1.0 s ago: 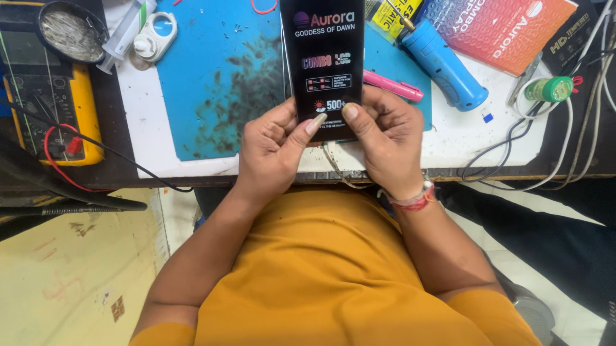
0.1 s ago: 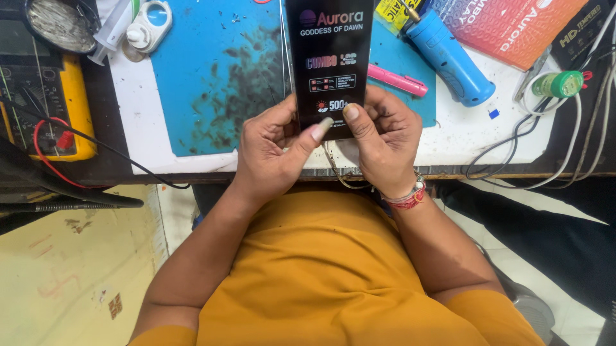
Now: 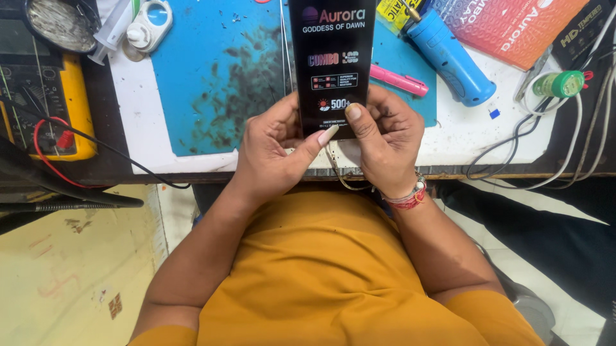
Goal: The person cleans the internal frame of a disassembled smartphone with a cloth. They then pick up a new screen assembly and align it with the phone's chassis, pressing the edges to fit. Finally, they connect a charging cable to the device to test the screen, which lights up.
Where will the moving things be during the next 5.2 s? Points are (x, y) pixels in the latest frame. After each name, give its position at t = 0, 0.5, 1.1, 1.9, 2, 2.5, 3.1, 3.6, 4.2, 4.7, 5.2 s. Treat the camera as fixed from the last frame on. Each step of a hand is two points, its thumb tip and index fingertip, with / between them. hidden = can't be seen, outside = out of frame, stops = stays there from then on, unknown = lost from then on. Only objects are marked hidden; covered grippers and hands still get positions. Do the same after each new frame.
smartphone with Aurora screen film and open back: (332, 52) (328, 56) (320, 70) (289, 59) (290, 59) (290, 63) (290, 68) (287, 82) (299, 79) (314, 79) (320, 82)
white charging cable: (336, 173) (335, 177) (342, 178) (339, 140) (339, 140) (338, 141) (344, 157) (350, 171) (347, 173) (343, 169) (339, 164)
left hand: (324, 132)/(326, 94) (324, 132)/(324, 105) (325, 124)/(329, 94) (313, 114)/(316, 94) (315, 116)/(318, 94) (315, 117)/(317, 93) (315, 121)/(317, 97) (310, 132)/(316, 114) (317, 133)/(324, 113) (323, 131)/(326, 107) (329, 134)/(330, 114)
right hand: (352, 108)/(349, 89) (349, 114)/(346, 94) (349, 118)/(346, 96) (335, 137)/(352, 133) (336, 137)/(353, 133) (336, 136)/(352, 134) (337, 138)/(354, 138) (380, 148)/(364, 131) (374, 141)/(365, 123) (311, 172)/(324, 101) (345, 126)/(363, 88)

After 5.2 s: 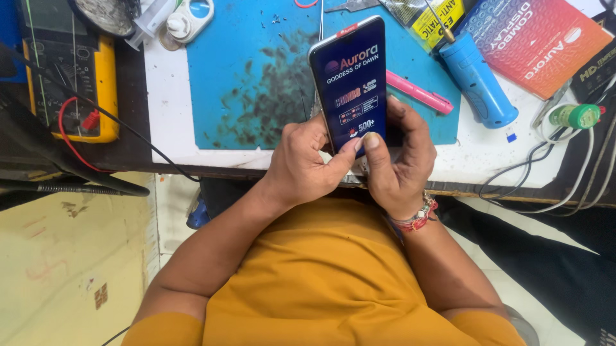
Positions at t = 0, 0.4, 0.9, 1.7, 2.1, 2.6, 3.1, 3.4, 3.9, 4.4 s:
smartphone with Aurora screen film and open back: (353, 90) (352, 90) (353, 91) (355, 155) (351, 159) (403, 105) (433, 114) (418, 101) (280, 111) (256, 119)
white charging cable: (364, 171) (363, 172) (364, 174) hidden hidden hidden hidden (364, 204) (354, 201) (335, 192)
crumpled gray cloth: (340, 94) (340, 94) (340, 94) (340, 94) (340, 94) (340, 94) (340, 94) (340, 94) (340, 94) (358, 94)
left hand: (358, 141)/(361, 122) (358, 145)/(358, 128) (359, 144)/(359, 129) (336, 154)/(337, 116) (321, 159)/(332, 142) (365, 159)/(373, 145) (369, 181)/(375, 146) (373, 171)/(357, 121) (285, 108)/(315, 74) (267, 116)/(286, 84)
right hand: (372, 135)/(393, 100) (371, 133)/(391, 100) (371, 133)/(391, 101) (383, 170)/(392, 151) (377, 168)/(377, 148) (401, 147)/(400, 123) (399, 146)/(398, 114) (411, 141)/(412, 109) (383, 139)/(380, 122) (387, 79)/(396, 74)

